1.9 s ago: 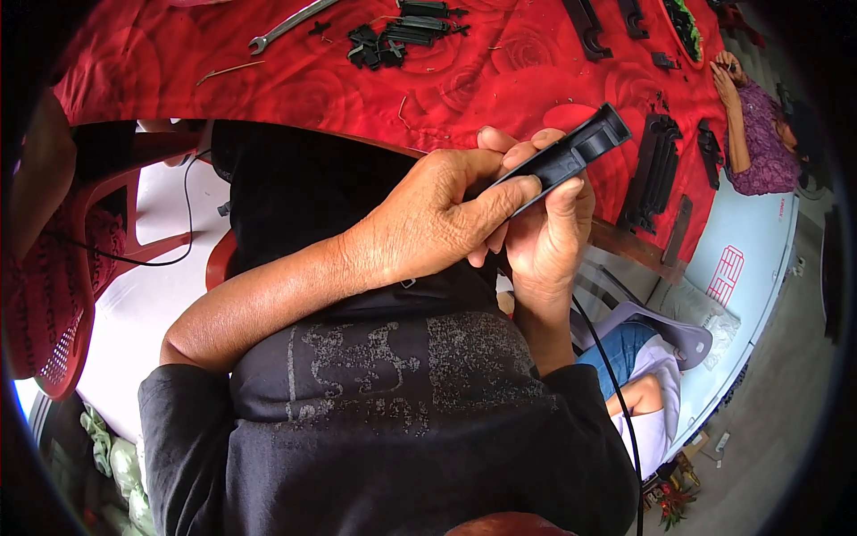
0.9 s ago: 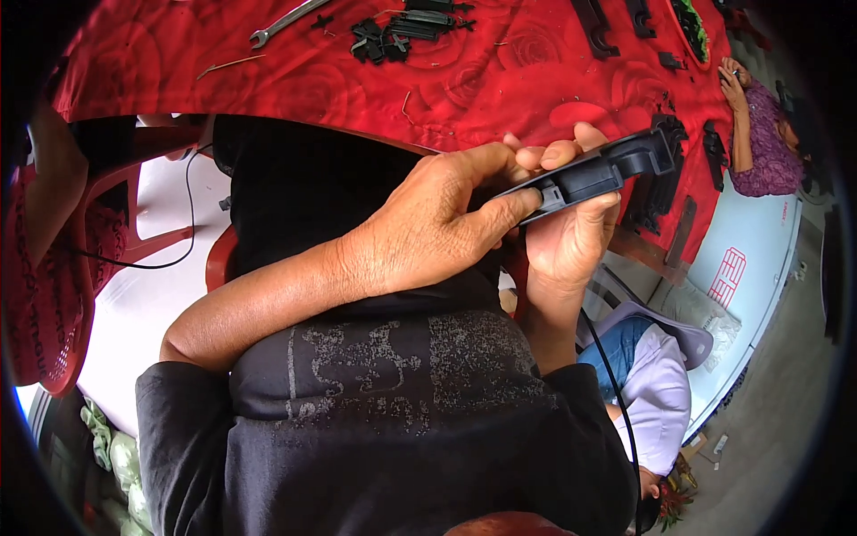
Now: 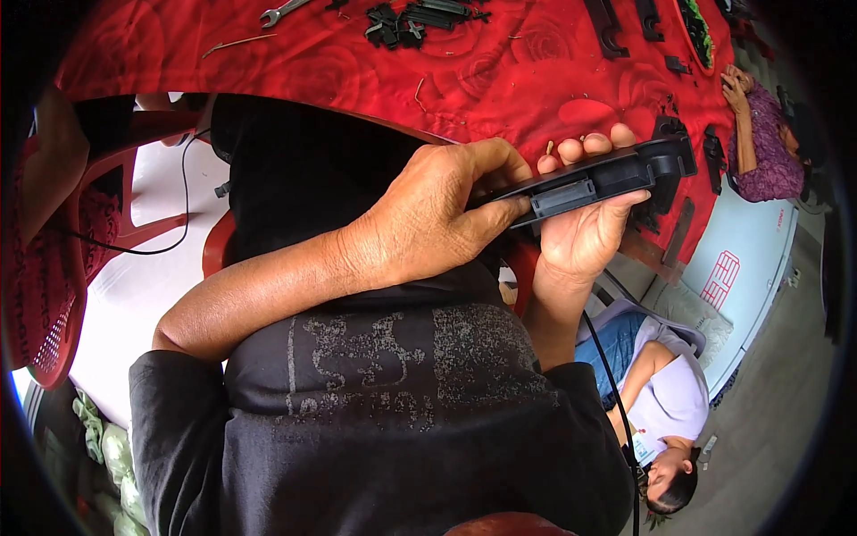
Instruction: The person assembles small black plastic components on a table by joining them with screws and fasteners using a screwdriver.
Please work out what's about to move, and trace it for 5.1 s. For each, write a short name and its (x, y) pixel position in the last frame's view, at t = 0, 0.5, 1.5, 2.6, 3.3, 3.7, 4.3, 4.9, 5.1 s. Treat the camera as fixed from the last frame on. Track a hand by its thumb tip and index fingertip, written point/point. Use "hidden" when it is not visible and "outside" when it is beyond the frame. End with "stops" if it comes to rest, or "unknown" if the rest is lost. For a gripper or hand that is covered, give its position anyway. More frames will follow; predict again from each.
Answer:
black plastic housing with insert: (573, 190) (577, 202) (582, 199) (581, 203) (589, 219) (586, 228) (587, 204) (527, 175) (522, 167)
left hand: (519, 209)/(523, 187) (519, 217)/(525, 189) (522, 224)/(547, 183) (518, 224)/(547, 186) (521, 228)/(537, 187) (547, 226)/(546, 180) (543, 199)/(595, 147) (516, 145)/(531, 91) (505, 136)/(518, 86)
right hand: (656, 209)/(616, 121) (663, 231)/(633, 137) (670, 229)/(630, 132) (669, 234)/(627, 144) (657, 266)/(628, 156) (642, 285)/(625, 167) (631, 226)/(577, 136) (591, 149)/(536, 104) (581, 141)/(529, 105)

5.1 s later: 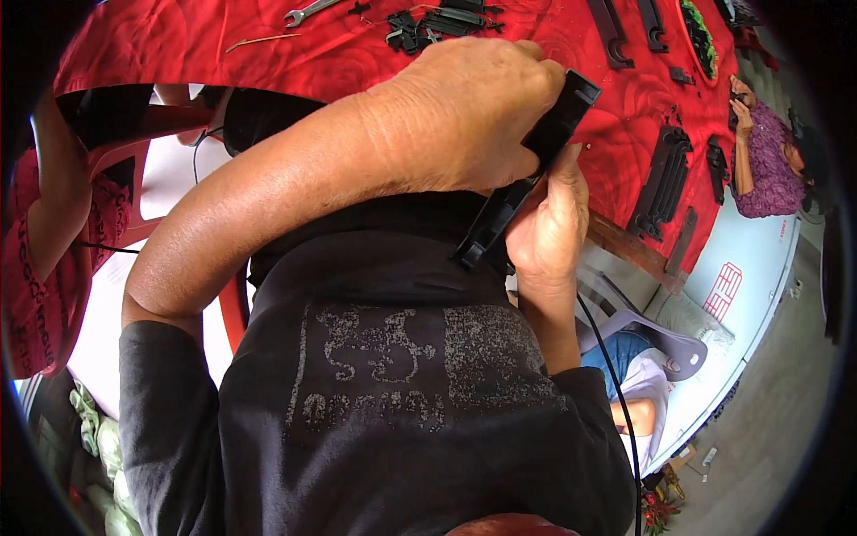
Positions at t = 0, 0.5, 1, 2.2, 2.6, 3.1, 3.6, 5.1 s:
black plastic housing with insert: (530, 172) (526, 159) (535, 165) (536, 173) (554, 175) (559, 171) (563, 174) (587, 196)
left hand: (515, 141)/(528, 95) (516, 175)/(538, 106) (494, 216)/(533, 177) (504, 207)/(534, 139) (507, 207)/(501, 152) (518, 204)/(515, 184) (536, 194)/(531, 185) (568, 207)/(549, 199)
right hand: (586, 148)/(538, 113) (567, 163)/(507, 145) (571, 170)/(516, 127) (570, 170)/(519, 138) (587, 176)/(544, 133) (601, 175)/(559, 129) (618, 184)/(538, 135) (664, 210)/(617, 125)

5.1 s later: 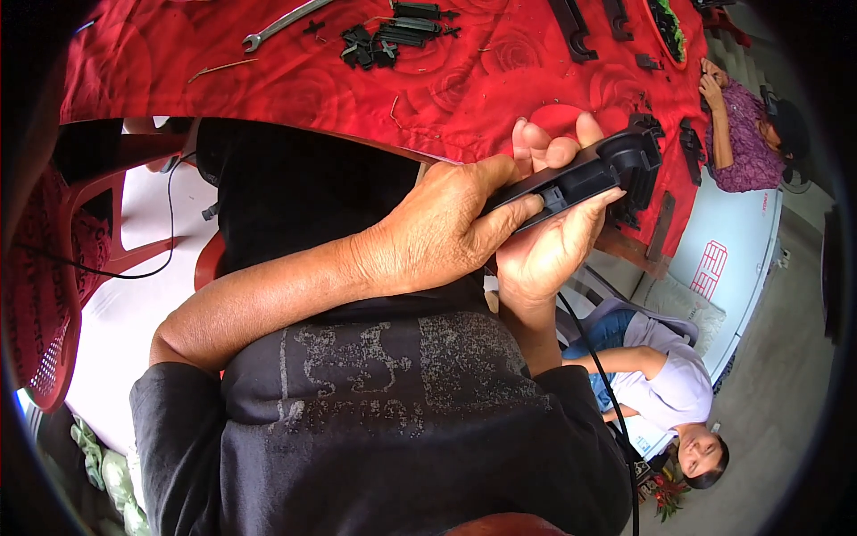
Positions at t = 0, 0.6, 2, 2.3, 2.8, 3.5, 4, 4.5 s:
black plastic housing with insert: (553, 193) (551, 202) (536, 191) (531, 189) (527, 188) (524, 196) (521, 189) (505, 152)
left hand: (534, 207)/(516, 200) (540, 218)/(519, 203) (536, 194)/(525, 214) (538, 190)/(520, 222) (522, 191)/(531, 195) (508, 210)/(497, 206) (488, 260)/(478, 211) (489, 230)/(474, 179)
right hand: (634, 200)/(580, 119) (639, 213)/(568, 136) (601, 180)/(529, 147) (595, 174)/(524, 143) (581, 181)/(524, 141) (603, 179)/(525, 152) (599, 166)/(522, 118) (510, 166)/(491, 139)

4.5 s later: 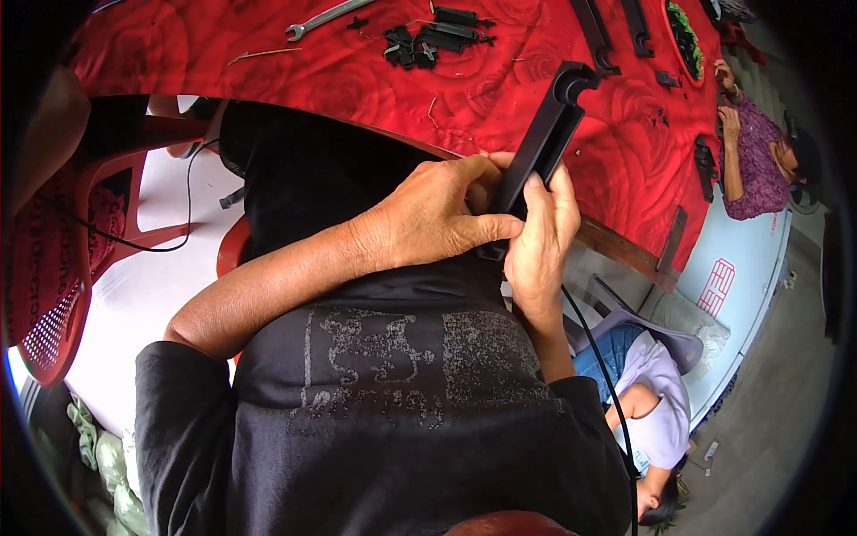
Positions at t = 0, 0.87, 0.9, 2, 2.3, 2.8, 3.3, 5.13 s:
black plastic housing with insert: (536, 158) (535, 98) (533, 98) (520, 106) (518, 111) stops
silver open-end wrench: (331, 13) (341, 9) (341, 8) (424, 51) (520, 33) (525, 46) stops
left hand: (517, 232)/(503, 182) (313, 19)/(294, 17) (312, 17)/(294, 15) (458, 66)/(452, 64) (558, 18)/(531, 37) (556, 30)/(530, 51) stops
right hand: (539, 172)/(522, 145) (544, 133)/(549, 105) (543, 131)/(548, 103) (513, 158)/(535, 133) (502, 164)/(526, 130) stops

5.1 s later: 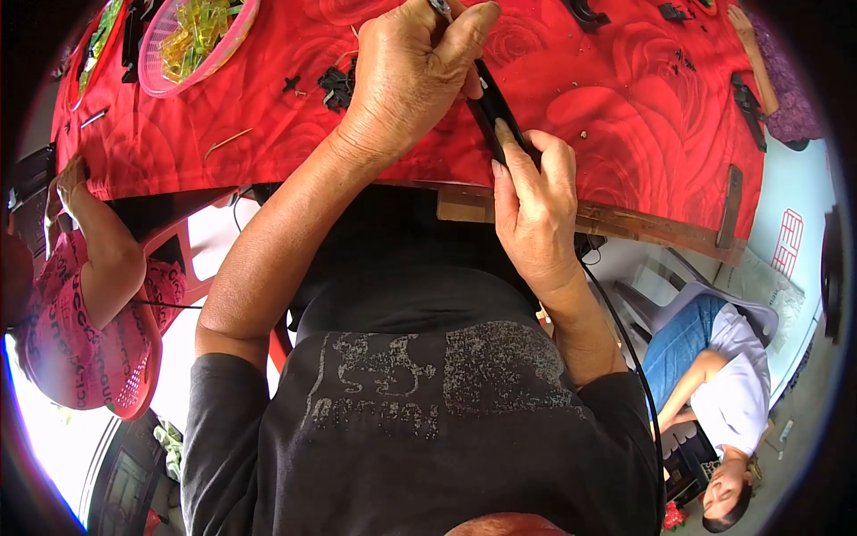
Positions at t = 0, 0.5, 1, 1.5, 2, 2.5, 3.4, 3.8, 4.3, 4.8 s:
black plastic housing with insert: (491, 110) (493, 111) (494, 110) (495, 110) (497, 108) (487, 95) (477, 96) (457, 115) stops
silver open-end wrench: (455, 38) (463, 43) (461, 41) (460, 39) (458, 52) (288, 86) (283, 92) stops
left hand: (486, 10)/(473, 40) (497, 18)/(476, 45) (486, 16)/(477, 42) (489, 16)/(482, 43) (484, 28)/(480, 54) (285, 25)/(307, 61) (456, 124)/(452, 117) (487, 118)/(480, 121) (489, 140)/(439, 67) (477, 138)/(452, 75)
right hand: (499, 168)/(502, 130) (501, 170)/(504, 141) (502, 170)/(504, 136) (503, 171)/(504, 133) (504, 166)/(505, 128) (507, 159)/(510, 122) (512, 174)/(509, 136) (498, 182)/(506, 144) (489, 173)/(544, 108) (484, 181)/(527, 119)

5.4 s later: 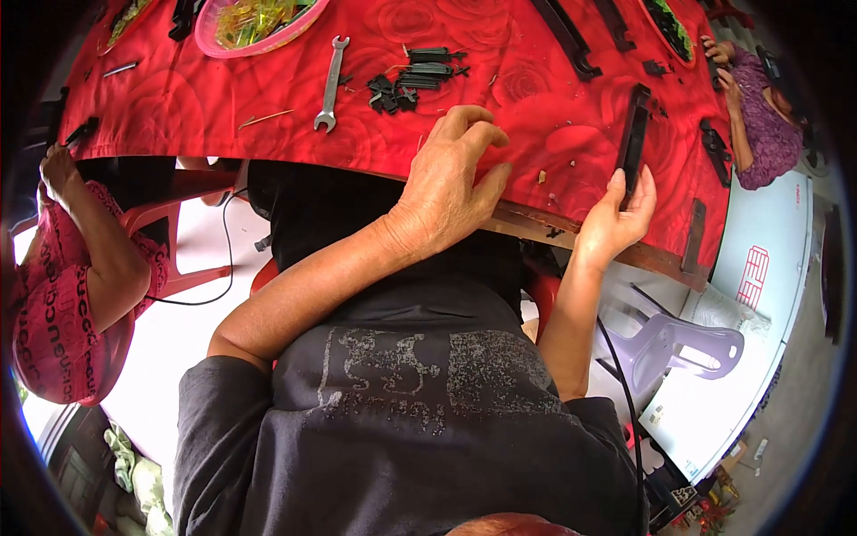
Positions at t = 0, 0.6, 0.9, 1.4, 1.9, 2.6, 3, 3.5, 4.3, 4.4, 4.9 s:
black plastic housing with insert: (632, 142) (651, 156) (648, 163) stops
black slotted plastic housing: (560, 27) (560, 27) (560, 27) (536, 39) (526, 82) (499, 110) (489, 111) (486, 111) (480, 111) stops
small yellow-green vial: hidden hidden hidden hidden hidden hidden hidden hidden (475, 87) (474, 92) (483, 107)
left hand: (498, 164)/(497, 139) (482, 164)/(485, 150) (480, 163)/(484, 153) (479, 158)/(481, 148) (477, 153)/(479, 145) (469, 145)/(471, 134) (326, 2)/outside (289, 6)/(277, 13) (466, 77)/(469, 56) (469, 80)/(468, 61) (481, 88)/(476, 80)
right hand: (618, 171)/(642, 166) (643, 159)/(663, 159) (590, 79)/(617, 74) (570, 88)/(560, 85) (573, 149)/(553, 140) (500, 191)/(517, 176) (474, 194)/(510, 174) (501, 144)/(515, 129) (475, 139)/(499, 103) (475, 140)/(497, 103) (486, 135)/(502, 100)

